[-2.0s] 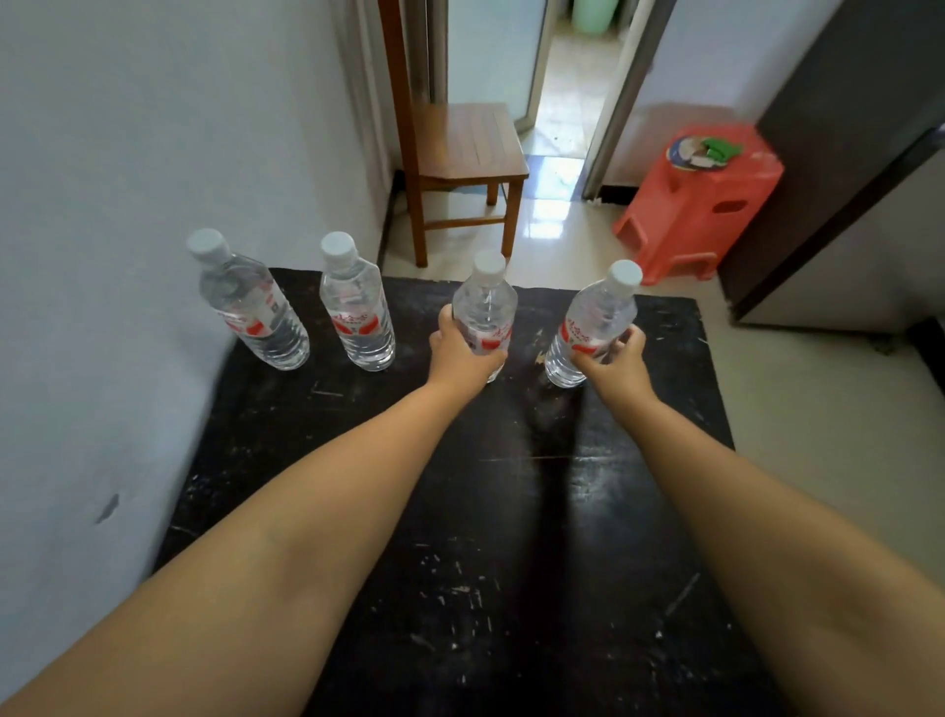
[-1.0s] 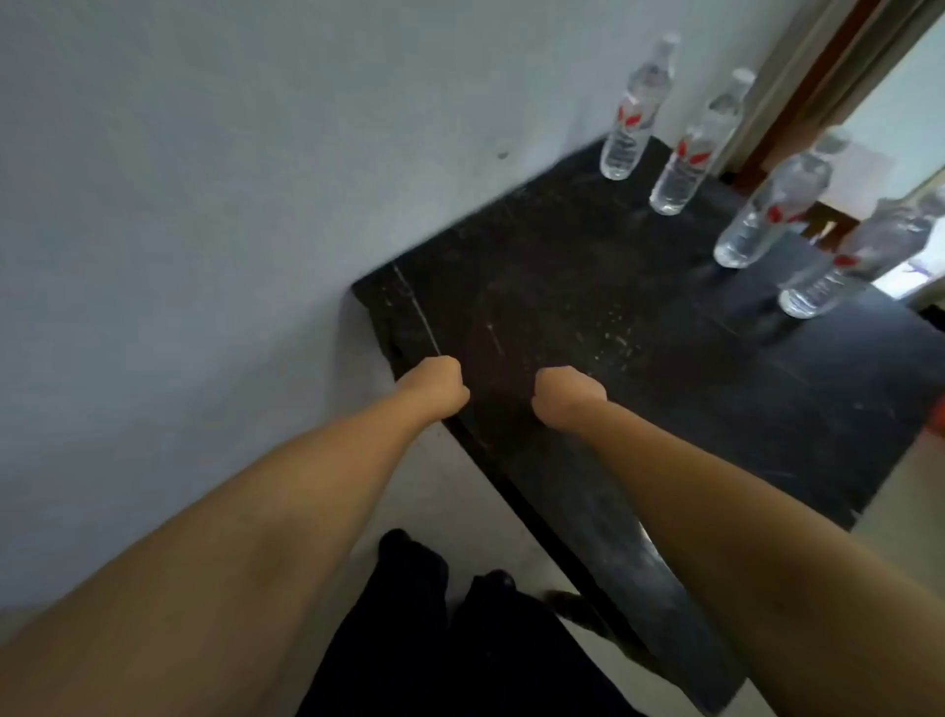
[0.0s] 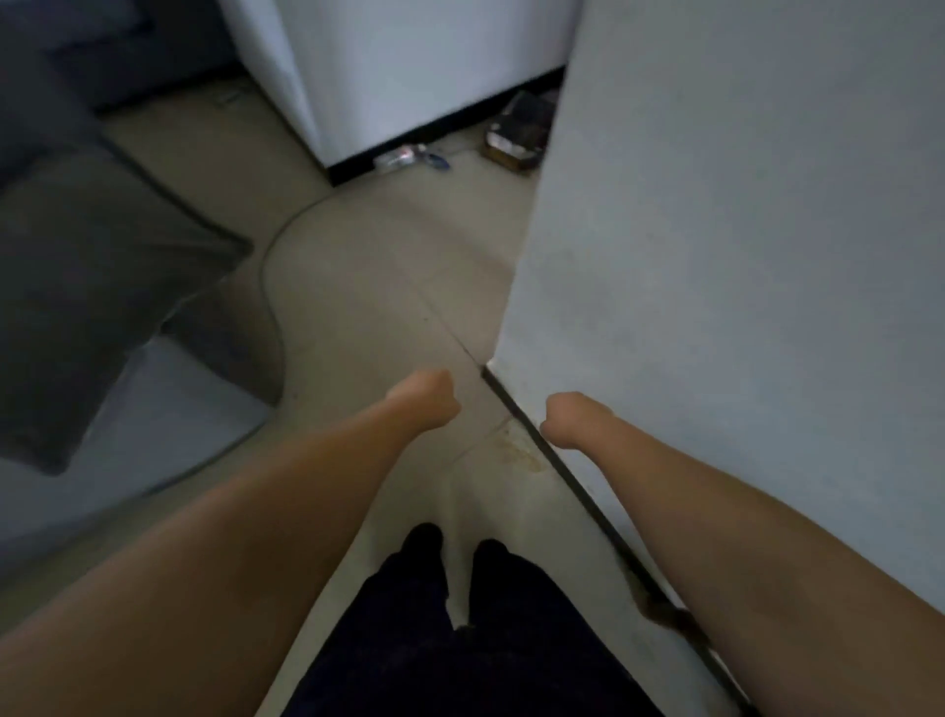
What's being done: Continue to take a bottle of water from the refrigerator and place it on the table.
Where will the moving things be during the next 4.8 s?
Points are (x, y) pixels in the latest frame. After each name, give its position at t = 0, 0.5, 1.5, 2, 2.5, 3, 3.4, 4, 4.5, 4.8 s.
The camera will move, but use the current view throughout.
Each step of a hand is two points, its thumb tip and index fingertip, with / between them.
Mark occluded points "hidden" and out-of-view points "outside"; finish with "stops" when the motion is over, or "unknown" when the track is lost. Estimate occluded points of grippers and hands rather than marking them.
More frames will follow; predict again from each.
left hand: (447, 397)/(443, 395) (232, 552)/(231, 549) outside outside unknown
right hand: (551, 420)/(553, 414) (324, 477)/(331, 464) outside outside unknown

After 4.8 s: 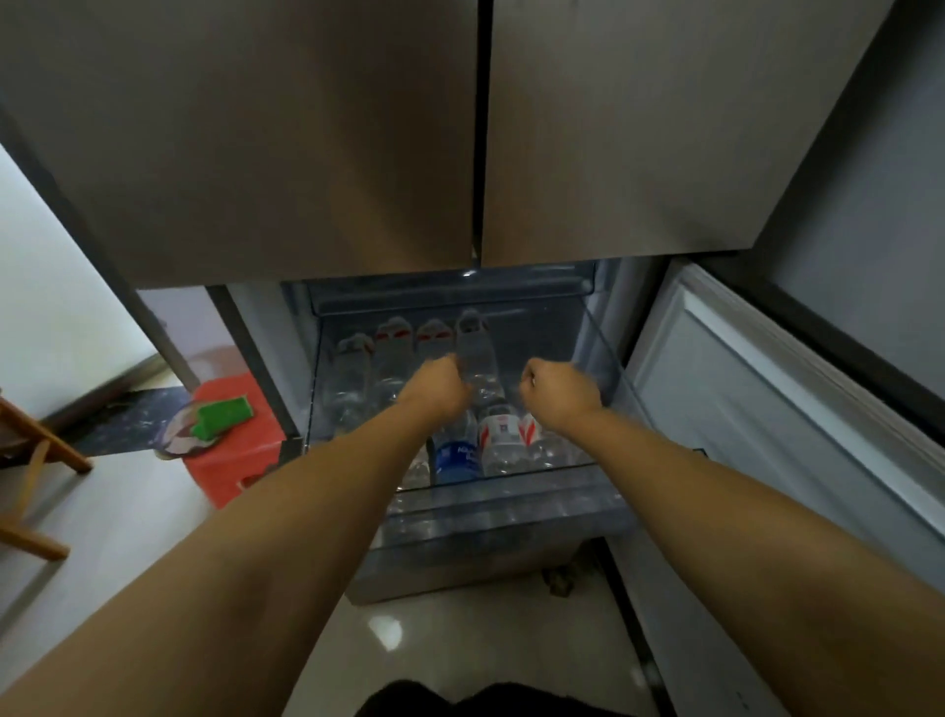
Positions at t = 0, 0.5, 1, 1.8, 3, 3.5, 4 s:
clear water bottle with red-white label: (434, 346) (435, 349) (441, 383) (433, 402) (568, 437) (651, 709) outside
clear water bottle with red-white label: (477, 355) (476, 352) (493, 374) (482, 401) (667, 473) outside outside
left hand: (470, 384)/(460, 372) (473, 396)/(454, 345) (467, 414)/(458, 362) (462, 385)/(403, 380) (602, 409)/(601, 443) outside/(690, 682) outside
right hand: (527, 376)/(528, 381) (454, 344)/(467, 340) (474, 379)/(485, 371) (459, 398)/(481, 401) (650, 436)/(653, 423) outside outside

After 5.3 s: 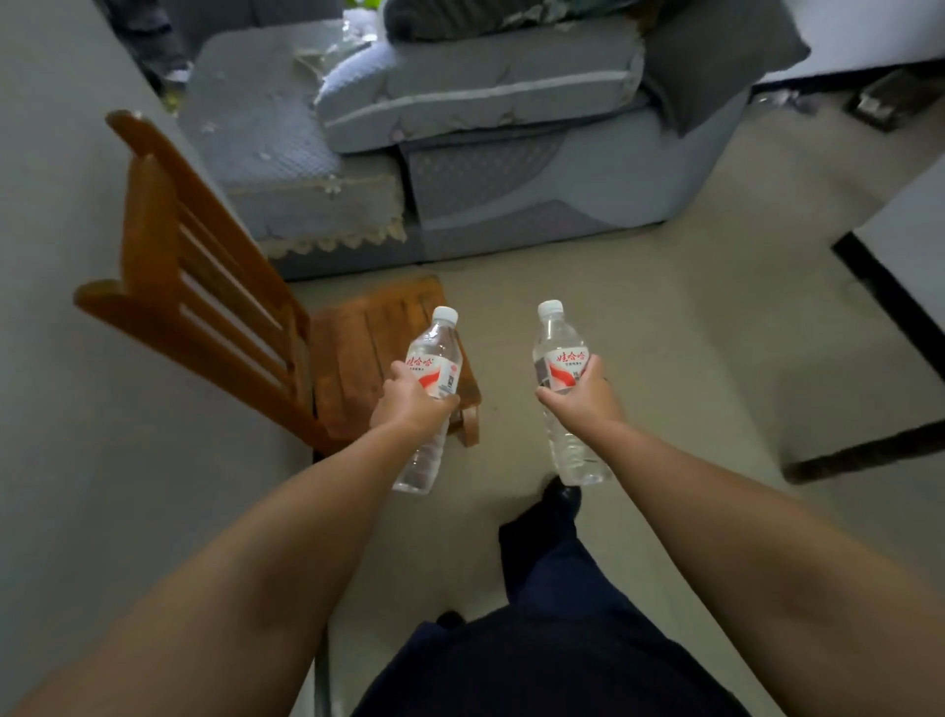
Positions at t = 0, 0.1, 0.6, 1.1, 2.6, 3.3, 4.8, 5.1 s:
clear water bottle with red-white label: (428, 399) (457, 366) (572, 239) (640, 139) outside outside outside outside
clear water bottle with red-white label: (569, 393) (589, 366) (693, 257) (750, 183) outside outside outside outside
left hand: (454, 394)/(405, 368) (482, 357)/(436, 333) (601, 224)/(566, 207) (666, 120)/(643, 96) outside outside outside outside
right hand: (539, 387)/(572, 369) (563, 357)/(594, 343) (677, 236)/(705, 234) (738, 145)/(767, 154) outside outside outside outside

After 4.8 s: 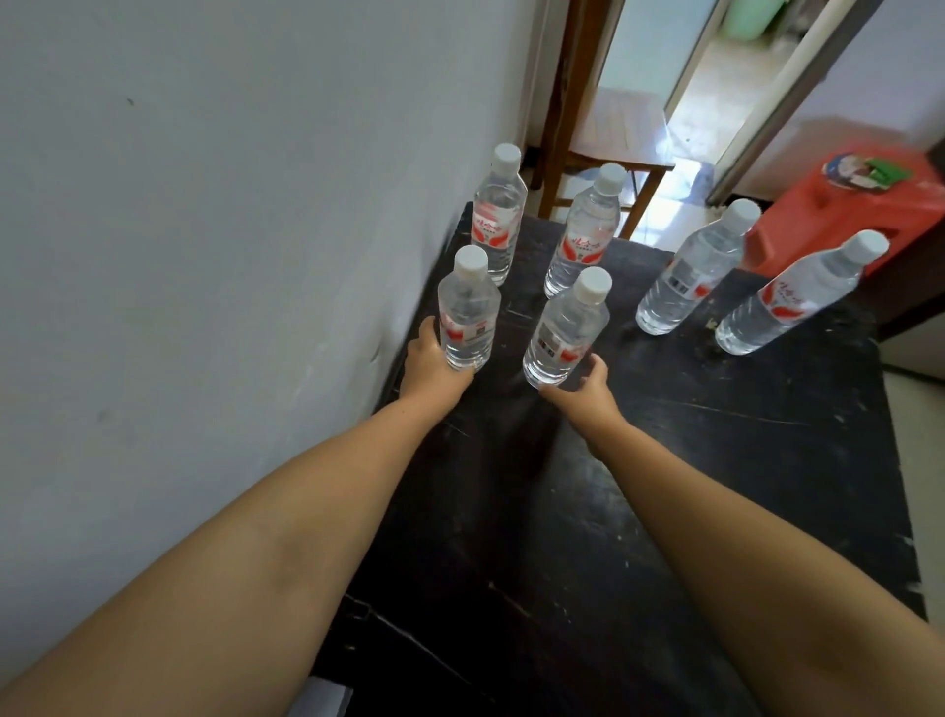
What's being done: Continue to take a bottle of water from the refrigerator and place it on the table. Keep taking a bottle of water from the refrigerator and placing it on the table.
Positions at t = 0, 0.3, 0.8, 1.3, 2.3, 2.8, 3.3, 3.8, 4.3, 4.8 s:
clear water bottle with red-white label: (468, 313) (457, 297) (457, 297) (457, 297) hidden hidden hidden hidden hidden hidden
clear water bottle with red-white label: (564, 333) (544, 320) (544, 320) (544, 320) hidden hidden hidden hidden hidden hidden
left hand: (489, 363)/(438, 318) (479, 454)/(457, 421) outside outside unknown
right hand: (535, 382)/(585, 356) (552, 453)/(547, 445) (484, 639)/(482, 617) outside unknown

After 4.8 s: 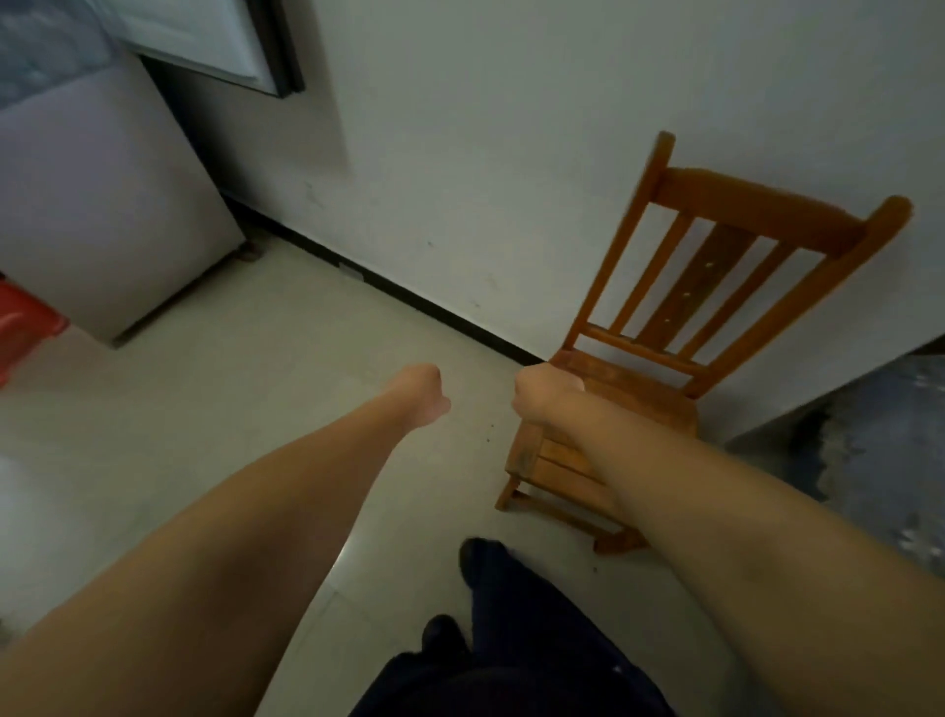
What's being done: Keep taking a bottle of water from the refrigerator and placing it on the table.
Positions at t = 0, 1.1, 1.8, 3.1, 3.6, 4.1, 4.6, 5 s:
clear water bottle with red-white label: hidden outside outside outside outside outside (55, 35) (132, 86)
clear water bottle with red-white label: hidden outside outside outside outside outside (117, 30) (186, 101)
left hand: (441, 397)/(434, 389) (88, 149)/(89, 156) outside outside outside outside (68, 15)/(72, 23) (148, 69)/(155, 76)
right hand: (526, 394)/(524, 401) (175, 135)/(185, 144) outside outside outside outside (92, 31)/(134, 29) (162, 93)/(205, 96)

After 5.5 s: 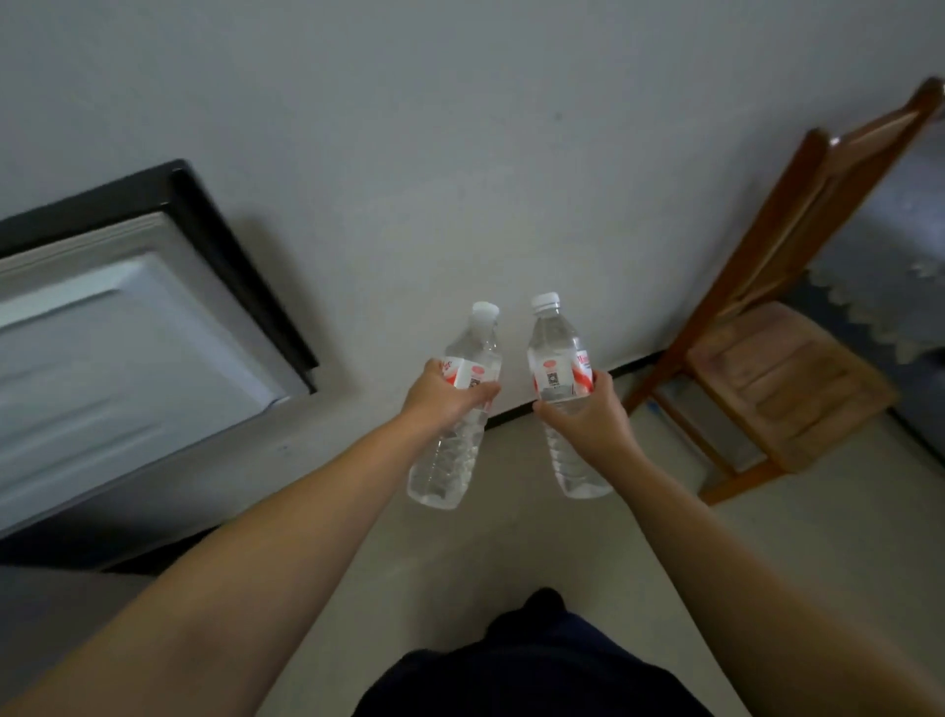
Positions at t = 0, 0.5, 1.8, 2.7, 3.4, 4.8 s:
clear water bottle with red-white label: (456, 409) (647, 327) outside outside hidden hidden
clear water bottle with red-white label: (565, 396) (748, 359) outside outside hidden hidden
left hand: (498, 379)/(462, 369) (688, 325)/(649, 314) outside outside unknown
right hand: (538, 404)/(575, 374) (713, 358)/(757, 352) outside outside unknown

